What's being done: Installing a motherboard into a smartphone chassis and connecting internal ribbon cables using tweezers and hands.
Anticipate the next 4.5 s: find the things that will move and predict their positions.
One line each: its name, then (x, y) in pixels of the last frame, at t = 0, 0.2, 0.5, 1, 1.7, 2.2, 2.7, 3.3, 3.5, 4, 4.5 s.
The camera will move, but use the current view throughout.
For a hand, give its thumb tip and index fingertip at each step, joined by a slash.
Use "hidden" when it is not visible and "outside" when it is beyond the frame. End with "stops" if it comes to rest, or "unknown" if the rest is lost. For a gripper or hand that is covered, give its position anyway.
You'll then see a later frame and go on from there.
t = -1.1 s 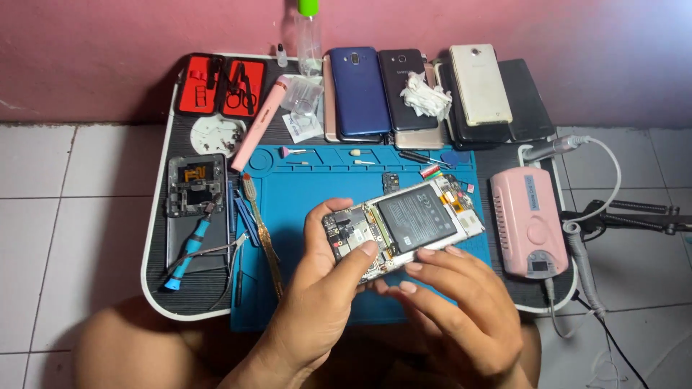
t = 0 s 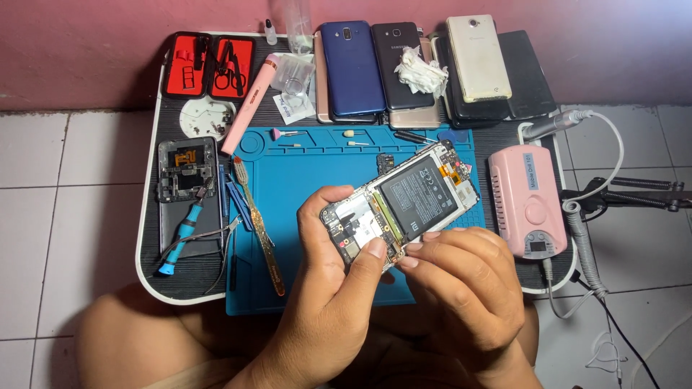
open smartphone chassis with battery and motherboard: (398, 207) (399, 207) (400, 209) (402, 212) (399, 210) (400, 207) (399, 210) (360, 213) (349, 213) (357, 209) (367, 210)
left hand: (375, 245)/(351, 194) (376, 246)/(354, 197) (379, 250)/(353, 201) (381, 258)/(347, 200) (376, 261)/(346, 200) (376, 265)/(354, 207) (369, 254)/(340, 210) (380, 260)/(352, 217) (377, 260)/(355, 216) (378, 252)/(361, 208) (383, 257)/(369, 210)
right hand: (413, 271)/(407, 263) (414, 273)/(405, 264) (414, 273)/(405, 270) (414, 283)/(399, 273) (412, 282)/(395, 268) (423, 278)/(401, 267) (418, 276)/(413, 269) (399, 257)/(395, 233) (390, 254)/(383, 242) (393, 249)/(388, 240) (395, 255)/(396, 248)

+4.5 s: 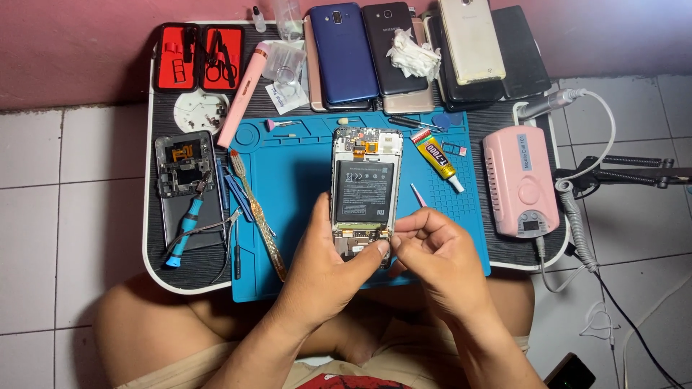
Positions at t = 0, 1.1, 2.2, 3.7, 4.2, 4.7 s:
open smartphone chassis with battery and motherboard: (364, 198) (363, 200) (377, 225) (374, 231) (373, 234) (376, 237)
left hand: (381, 243)/(366, 198) (381, 242)/(364, 204) (358, 208)/(383, 188) (317, 222)/(398, 197) (306, 218)/(416, 202) (314, 216)/(410, 174)
right hand: (394, 240)/(394, 233) (392, 245)/(389, 241) (397, 262)/(394, 249) (359, 275)/(381, 247) (363, 278)/(381, 246) (367, 278)/(381, 251)

